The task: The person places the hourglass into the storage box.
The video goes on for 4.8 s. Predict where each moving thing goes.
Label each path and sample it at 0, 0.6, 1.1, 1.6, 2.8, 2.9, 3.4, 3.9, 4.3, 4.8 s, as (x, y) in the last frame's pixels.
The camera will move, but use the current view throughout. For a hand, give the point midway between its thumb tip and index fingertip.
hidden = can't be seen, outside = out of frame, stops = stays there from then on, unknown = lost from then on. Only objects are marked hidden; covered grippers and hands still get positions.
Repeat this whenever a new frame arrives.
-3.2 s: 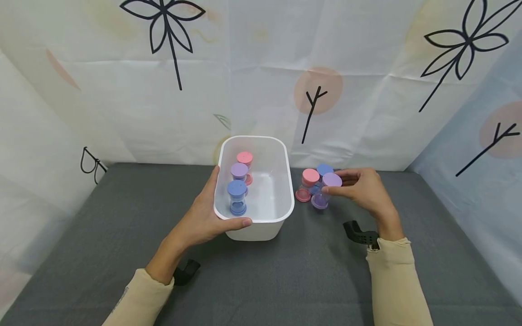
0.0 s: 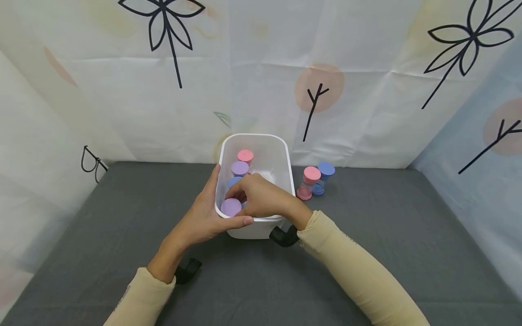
blue hourglass: (322, 179) (322, 179) (322, 179) (322, 179) (322, 179) (322, 179) (322, 179) (321, 179) (324, 176) (339, 158)
right hand: (227, 212) (228, 211) (225, 196) (242, 188) (319, 155) (323, 156) (329, 165) (324, 168) (327, 165) (345, 146)

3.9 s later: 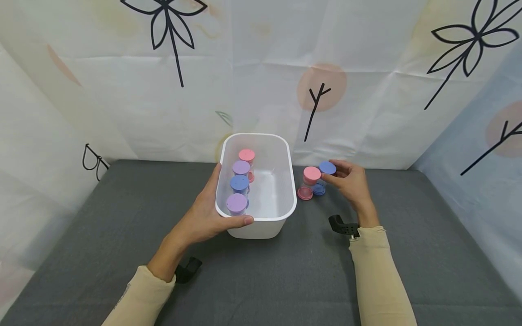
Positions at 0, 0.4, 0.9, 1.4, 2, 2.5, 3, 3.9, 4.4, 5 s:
blue hourglass: (323, 179) (326, 177) (342, 158) (326, 157) (289, 168) (271, 166) (264, 171) (260, 178) stops
right hand: (325, 169) (328, 166) (347, 147) (333, 144) (289, 155) (267, 154) (256, 163) (254, 171) (255, 174) (255, 168)

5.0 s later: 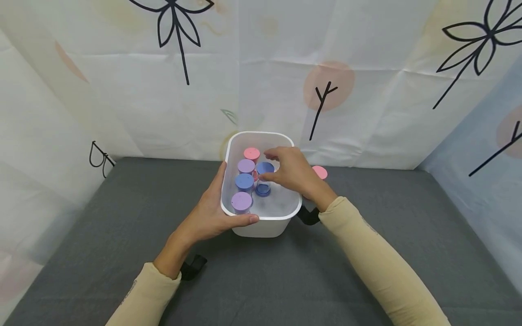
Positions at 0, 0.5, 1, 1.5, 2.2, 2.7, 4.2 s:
pink hourglass: (317, 177) (317, 177) (317, 177) (317, 177) (314, 183) (314, 183) (302, 179)
right hand: (260, 167) (270, 167) (294, 166) (320, 157) (315, 173) (312, 176) (305, 166)

